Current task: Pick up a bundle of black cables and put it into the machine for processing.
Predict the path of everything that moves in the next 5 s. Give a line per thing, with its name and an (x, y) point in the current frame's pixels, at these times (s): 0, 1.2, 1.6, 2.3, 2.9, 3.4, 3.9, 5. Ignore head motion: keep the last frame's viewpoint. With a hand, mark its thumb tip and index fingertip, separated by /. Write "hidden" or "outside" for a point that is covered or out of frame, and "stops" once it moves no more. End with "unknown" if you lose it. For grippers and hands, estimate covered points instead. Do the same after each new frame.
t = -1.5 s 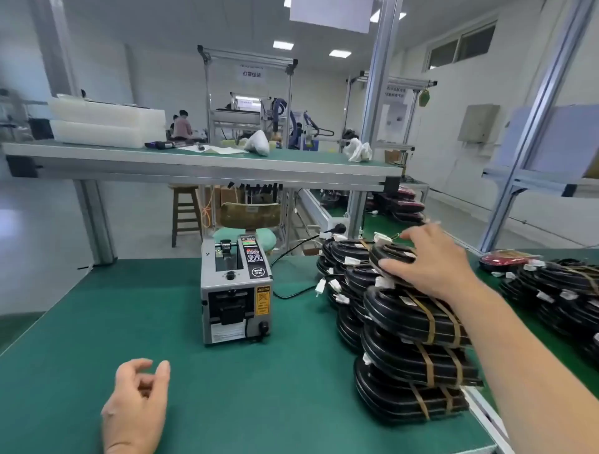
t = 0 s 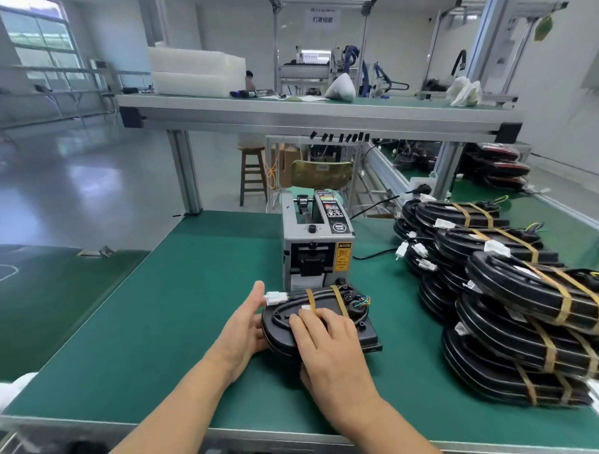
black cable bundle with tan bands: (320, 321) (305, 302) (291, 288) (264, 286) (259, 287) (255, 288) (268, 288) (285, 283)
left hand: (267, 284)/(290, 305) (281, 307)/(281, 276) (303, 297)/(307, 228) (260, 267)/(261, 257) (254, 272)/(255, 260) (248, 269)/(249, 261) (259, 264)/(257, 260) (283, 248)/(266, 256)
right hand: (315, 349)/(300, 322) (321, 315)/(344, 269) (297, 301)/(303, 245) (321, 262)/(316, 261) (314, 262)/(310, 260) (318, 256)/(310, 257) (327, 239)/(329, 240) (291, 256)/(286, 262)

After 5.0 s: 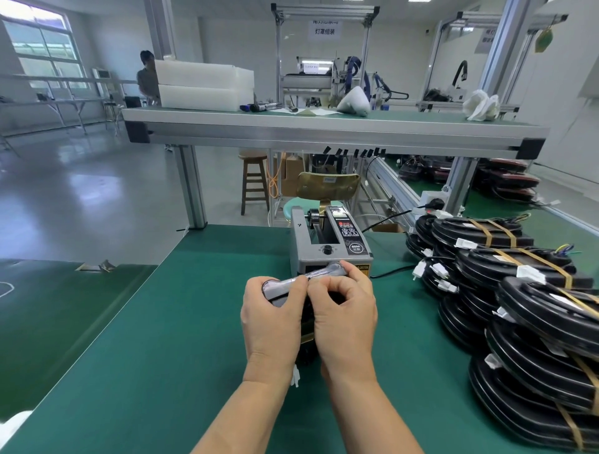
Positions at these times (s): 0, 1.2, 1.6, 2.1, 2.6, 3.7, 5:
black cable bundle with tan bands: (304, 314) (274, 320) (281, 325) (273, 330) (282, 331) (301, 330) (302, 328)
left hand: (301, 275)/(283, 283) (263, 294)/(255, 284) (247, 319)/(249, 287) (231, 336)/(241, 304) (248, 338)/(251, 300) (279, 344)/(278, 307) (264, 321)/(270, 314)
right hand: (310, 283)/(306, 290) (333, 304)/(331, 294) (341, 286)/(337, 281) (333, 280)/(332, 285) (339, 285)/(339, 288) (274, 322)/(267, 325) (271, 324)/(261, 329)

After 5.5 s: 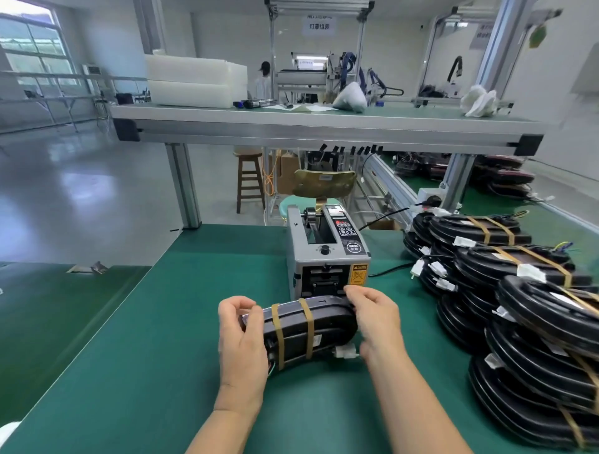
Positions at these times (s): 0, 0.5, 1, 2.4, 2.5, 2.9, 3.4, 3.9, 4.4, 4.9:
black cable bundle with tan bands: (298, 330) (280, 337) (283, 333) (293, 334) (293, 332) (295, 333) (275, 328) (259, 321) (274, 318) (291, 325)
left hand: (258, 306)/(259, 306) (234, 309)/(243, 300) (317, 340)/(289, 299) (295, 369)/(303, 320) (295, 369)/(303, 320) (312, 328)/(327, 280) (302, 332)/(315, 274) (261, 335)/(273, 307) (275, 333)/(300, 279) (303, 332)/(301, 283)
right hand: (346, 291)/(344, 288) (331, 282)/(331, 284) (330, 280)/(333, 287) (327, 293)/(327, 303) (340, 300)/(338, 294) (339, 309)/(322, 302) (340, 294)/(330, 284) (329, 280)/(330, 283) (337, 277)/(339, 281) (308, 283)/(309, 290)

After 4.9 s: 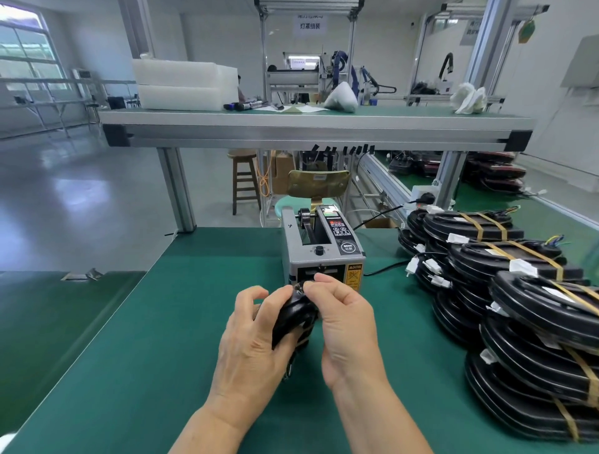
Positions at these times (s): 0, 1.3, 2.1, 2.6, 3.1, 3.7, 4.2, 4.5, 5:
black cable bundle with tan bands: (286, 328) (281, 326) (285, 325) (272, 319) (277, 323) (282, 330) (282, 333) (280, 337) (278, 336)
left hand: (299, 334)/(294, 285) (288, 337)/(297, 288) (287, 333)/(290, 289) (259, 324)/(246, 280) (269, 334)/(264, 299) (259, 348)/(253, 312) (256, 355)/(247, 315) (257, 361)/(249, 326) (255, 362)/(250, 329)
right hand: (302, 285)/(303, 292) (298, 291)/(300, 295) (321, 284)/(308, 280) (285, 332)/(287, 284) (279, 329)/(282, 287) (330, 281)/(328, 286) stops

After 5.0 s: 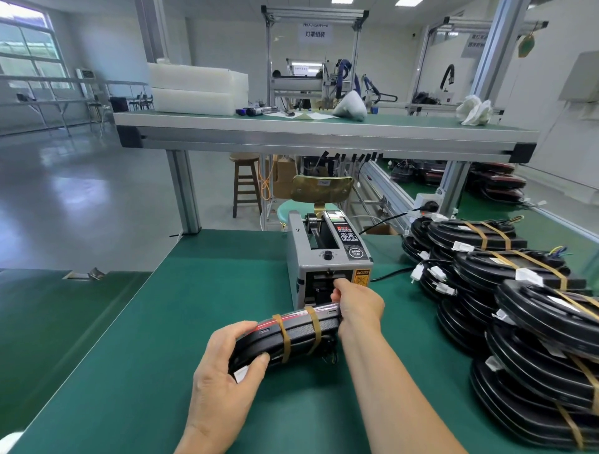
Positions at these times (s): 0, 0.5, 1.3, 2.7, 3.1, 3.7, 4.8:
black cable bundle with tan bands: (287, 339) (308, 331) (311, 331) (280, 335) stops
left hand: (264, 364)/(261, 331) (299, 352)/(282, 321) (296, 356)/(293, 328) (249, 347)/(264, 316) (274, 349)/(266, 320) (314, 333)/(314, 287) (306, 351)/(314, 302)
right hand: (335, 288)/(333, 289) (305, 325)/(301, 338) (299, 325)/(294, 336) (343, 293)/(337, 288) (335, 285)/(332, 292) (335, 287)/(336, 295) (324, 304)/(318, 311)

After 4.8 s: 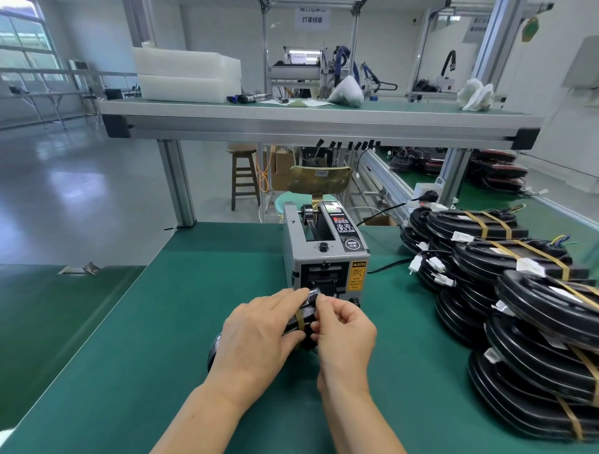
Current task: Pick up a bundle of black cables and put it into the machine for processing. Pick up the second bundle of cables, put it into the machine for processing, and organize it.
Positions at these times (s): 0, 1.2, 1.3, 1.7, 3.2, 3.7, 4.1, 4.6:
black cable bundle with tan bands: (273, 332) (273, 330) (272, 329) (252, 309) (186, 241) stops
left hand: (301, 345)/(308, 295) (309, 327)/(294, 277) (308, 336)/(291, 271) (247, 319)/(259, 280) (164, 232)/(142, 233) (156, 239)/(139, 238) (211, 235)/(220, 230) (335, 301)/(345, 304)
right hand: (319, 297)/(313, 304) (322, 281)/(317, 304) (326, 281)/(315, 300) (298, 317)/(293, 300) (196, 235)/(213, 230) (199, 236)/(222, 231) (228, 235)/(215, 230) (353, 310)/(340, 305)

